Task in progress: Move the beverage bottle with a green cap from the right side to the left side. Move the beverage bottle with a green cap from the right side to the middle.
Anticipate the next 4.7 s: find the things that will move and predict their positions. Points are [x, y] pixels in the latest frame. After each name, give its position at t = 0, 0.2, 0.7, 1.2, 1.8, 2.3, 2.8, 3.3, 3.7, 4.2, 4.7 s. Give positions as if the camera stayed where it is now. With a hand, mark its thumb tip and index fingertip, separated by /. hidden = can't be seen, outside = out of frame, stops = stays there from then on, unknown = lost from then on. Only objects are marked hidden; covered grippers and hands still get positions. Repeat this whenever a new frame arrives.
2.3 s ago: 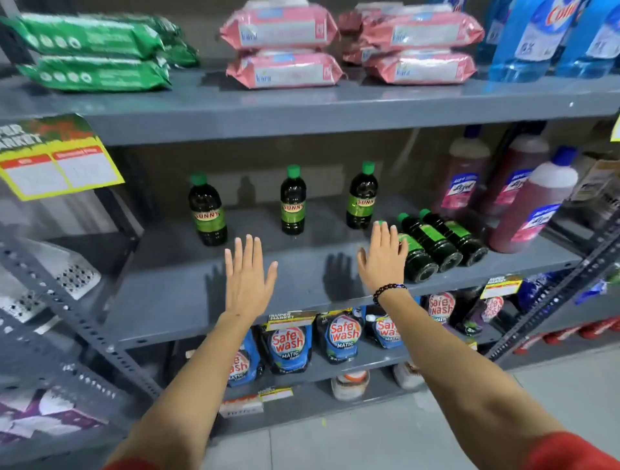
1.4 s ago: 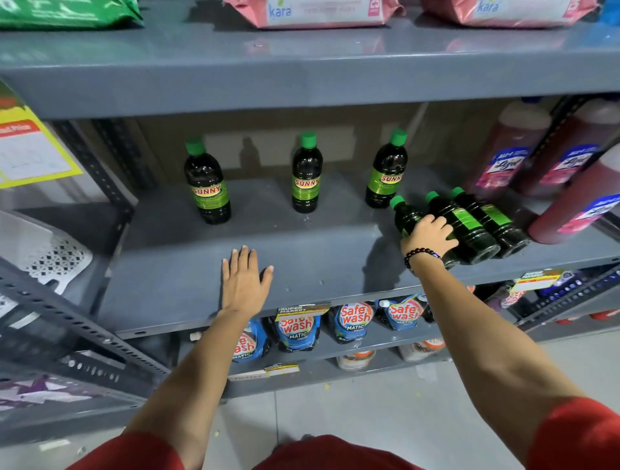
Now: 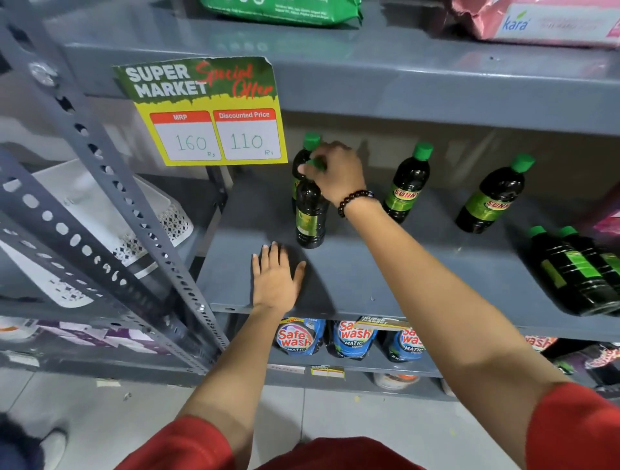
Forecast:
dark Sunny bottle with green cap: [571, 273] [571, 273] [571, 273] [571, 273] [572, 272] [548, 248] [421, 214] [418, 214] [418, 214] [414, 213] [412, 212]
left hand: [300, 261]/[281, 245] [300, 261]/[281, 245] [300, 261]/[282, 245] [315, 263]/[296, 257] [378, 266]/[359, 247] stops
right hand: [302, 166]/[312, 159] [313, 170]/[303, 160] [312, 174]/[306, 154] [314, 174]/[310, 148] [564, 260]/[576, 253] [537, 258]/[581, 262] [414, 236]/[429, 215] [422, 168]/[443, 168] [426, 178]/[436, 171] [425, 181]/[426, 163] [437, 177]/[445, 159]

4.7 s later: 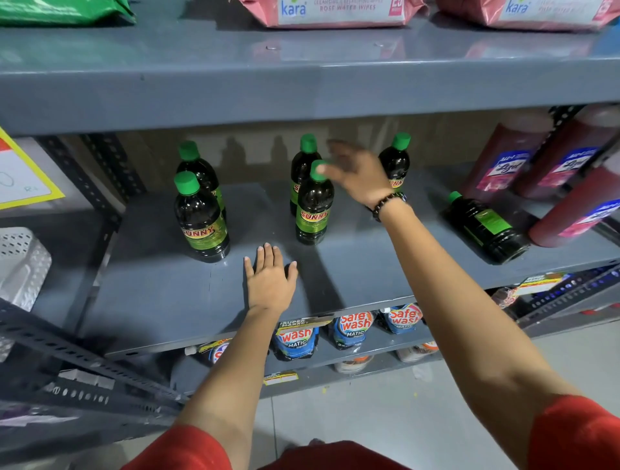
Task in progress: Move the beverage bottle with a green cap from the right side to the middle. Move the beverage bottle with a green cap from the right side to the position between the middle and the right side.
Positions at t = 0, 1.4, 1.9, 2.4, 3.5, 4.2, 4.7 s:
dark Sunny bottle with green cap: [488, 229] [477, 225] [412, 197] [404, 201] stops
right hand: [320, 169]/[326, 149] [474, 238]/[494, 215] [397, 219]/[415, 196] [390, 163]/[427, 154] [432, 170]/[408, 158] [400, 181]/[441, 161] [402, 231]/[418, 222]

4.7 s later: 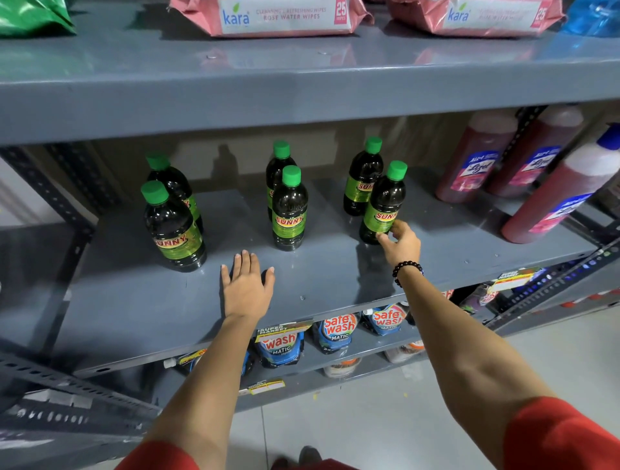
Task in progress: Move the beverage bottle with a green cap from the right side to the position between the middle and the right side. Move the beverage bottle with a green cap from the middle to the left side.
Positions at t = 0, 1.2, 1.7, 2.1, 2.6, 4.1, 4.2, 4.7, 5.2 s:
dark Sunny bottle with green cap: [174, 230] [174, 230] [174, 230] [174, 230] [174, 230] [171, 225] [173, 225] [170, 252] [162, 281]
dark Sunny bottle with green cap: [290, 210] [290, 210] [290, 210] [291, 208] [304, 235] [308, 257] stops
dark Sunny bottle with green cap: [384, 204] [414, 240] stops
left hand: [267, 269]/[249, 253] [268, 271]/[250, 255] [263, 270]/[244, 255] [235, 282]/[216, 264] [235, 285]/[216, 268] [144, 298]/[127, 283] [145, 300]/[128, 284] [145, 303]/[131, 288] [145, 304]/[130, 289]
right hand: [378, 233]/[394, 223] [393, 267]/[414, 248] [331, 258]/[349, 254] [267, 231]/[299, 216] [288, 260]/[311, 243] [151, 259]/[203, 221] [150, 250]/[201, 219] [150, 274]/[182, 256] [143, 305]/[177, 281]

